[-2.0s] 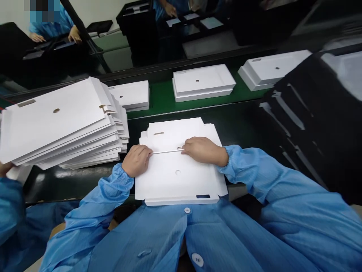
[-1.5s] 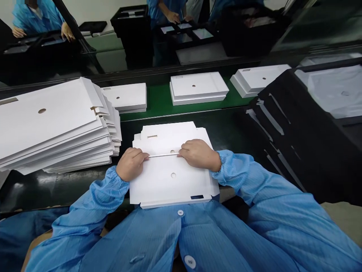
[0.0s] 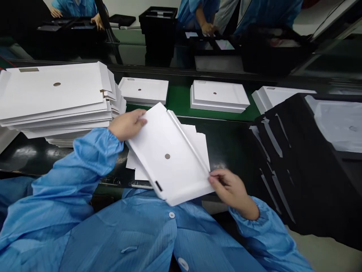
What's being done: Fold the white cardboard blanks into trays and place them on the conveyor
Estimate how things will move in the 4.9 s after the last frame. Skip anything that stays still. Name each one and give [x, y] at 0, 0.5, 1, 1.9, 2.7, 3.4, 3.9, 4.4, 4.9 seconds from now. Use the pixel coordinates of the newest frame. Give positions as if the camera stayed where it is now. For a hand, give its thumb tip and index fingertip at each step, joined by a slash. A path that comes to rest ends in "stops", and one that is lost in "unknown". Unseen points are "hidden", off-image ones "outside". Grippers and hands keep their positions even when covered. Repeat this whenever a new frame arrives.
white cardboard tray blank: [167, 156] [165, 157] [162, 155] [160, 157] [160, 164] stops
left hand: [146, 120]/[145, 116] [167, 130]/[175, 113] [149, 129]/[151, 115] [147, 129]/[149, 122] [158, 148]/[159, 138] [156, 134]/[160, 131] [157, 135]/[159, 128] [157, 136]/[160, 130] [158, 136]/[162, 130]
right hand: [209, 177]/[207, 176] [186, 137]/[190, 123] [184, 132]/[183, 127] [180, 132]/[178, 127] [168, 145]/[170, 141] [168, 133]/[166, 133] [168, 136]/[170, 131] [168, 137]/[169, 133] [168, 137]/[166, 128]

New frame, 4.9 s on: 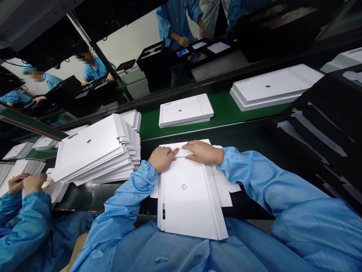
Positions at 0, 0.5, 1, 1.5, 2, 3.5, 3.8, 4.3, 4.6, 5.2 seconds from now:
white cardboard tray blank: [184, 187] [184, 188] [183, 188] [185, 189] [188, 190] [195, 202] [194, 203] [190, 199] [181, 191] [198, 120]
left hand: [175, 158]/[178, 150] [175, 159]/[178, 152] [172, 160]/[172, 158] [170, 158]/[172, 155] [171, 160]/[174, 155] [172, 168]/[173, 165] [171, 167]/[169, 167] [163, 164]/[165, 161] [150, 163]/[154, 157] [151, 201]/[156, 194]
right hand: [185, 157]/[181, 149] [186, 158]/[181, 151] [189, 154]/[191, 155] [193, 154]/[196, 156] [193, 158]/[199, 157] [201, 166]/[210, 167] [201, 167]/[210, 167] [201, 163]/[202, 160] [198, 168]/[194, 152] [255, 130]/[245, 112]

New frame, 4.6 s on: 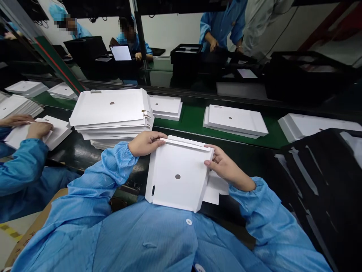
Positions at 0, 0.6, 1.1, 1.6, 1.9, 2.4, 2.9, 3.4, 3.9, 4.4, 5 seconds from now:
white cardboard tray blank: [178, 176] [226, 118] [131, 90] [109, 107] [114, 102] stops
white cardboard tray blank: [214, 187] [214, 187] [214, 187] [214, 187] [214, 187] [187, 162] [187, 162] [189, 166] [188, 173] [191, 174] [193, 172]
left hand: [164, 141]/[167, 138] [156, 172]/[162, 167] [165, 188]/[169, 186] [159, 187]/[163, 186] [154, 177]/[158, 177] [177, 149]/[179, 139] [176, 148]/[176, 138] [175, 150]/[177, 147] [176, 169]/[175, 157] [180, 159]/[181, 158] [182, 152]/[185, 149]
right hand: [205, 160]/[203, 147] [272, 139]/[269, 124] [163, 104]/[163, 103] [137, 118]/[135, 126] [154, 127]/[152, 137] [191, 149]/[193, 141] [193, 150]/[195, 141] [202, 154]/[201, 154] [195, 170]/[198, 164] [196, 162]/[195, 162] [195, 155]/[194, 152]

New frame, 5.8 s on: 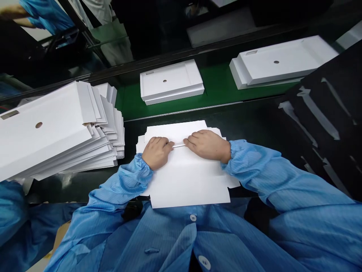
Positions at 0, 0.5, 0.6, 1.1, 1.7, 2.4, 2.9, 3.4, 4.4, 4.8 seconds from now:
white cardboard tray blank: [187, 166] [186, 164] [186, 165] [187, 166] [187, 168] [186, 172] [185, 171] [180, 174] [180, 175] [180, 177]
left hand: [172, 147]/[173, 143] [171, 148]/[174, 140] [173, 147]/[177, 139] [186, 145]/[187, 139] [188, 146]/[187, 146] [189, 148]/[188, 147] [176, 152]/[174, 144] [167, 153]/[170, 146] [158, 155]/[160, 147] [158, 157]/[159, 149]
right hand: [190, 144]/[185, 141] [199, 142]/[196, 137] [198, 142]/[195, 139] [197, 142]/[198, 141] [213, 146]/[217, 143] [215, 151]/[220, 147] [205, 150]/[204, 146] [168, 155]/[171, 148] [164, 157]/[166, 146] [167, 159]/[165, 149]

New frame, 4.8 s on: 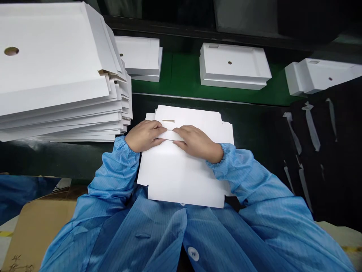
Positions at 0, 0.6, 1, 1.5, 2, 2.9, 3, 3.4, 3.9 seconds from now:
left hand: [164, 139]/[166, 131] [163, 140]/[166, 132] [164, 140]/[165, 133] [164, 141]/[164, 136] [160, 141]/[163, 140] [159, 140]/[164, 137] [157, 138]/[162, 137] [147, 139]/[156, 137] [146, 140]/[158, 138]
right hand: [174, 142]/[172, 132] [173, 141]/[170, 132] [173, 142]/[171, 134] [172, 141]/[170, 134] [172, 144]/[172, 142] [176, 143]/[177, 145] [175, 142]/[177, 144] [190, 143]/[188, 142] [207, 142]/[204, 142]

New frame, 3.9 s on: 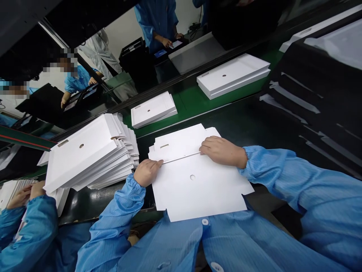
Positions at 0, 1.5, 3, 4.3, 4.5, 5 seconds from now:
white cardboard tray blank: [192, 178] [194, 177] [190, 170] [193, 175] stops
left hand: [155, 166]/[163, 162] [161, 159]/[166, 160] [167, 145]/[168, 134] [169, 148]/[171, 138] stops
right hand: [201, 151]/[202, 152] [203, 154]/[209, 156] [197, 138]/[204, 141] [201, 141]/[212, 142] [202, 141]/[213, 143] [201, 141]/[214, 145]

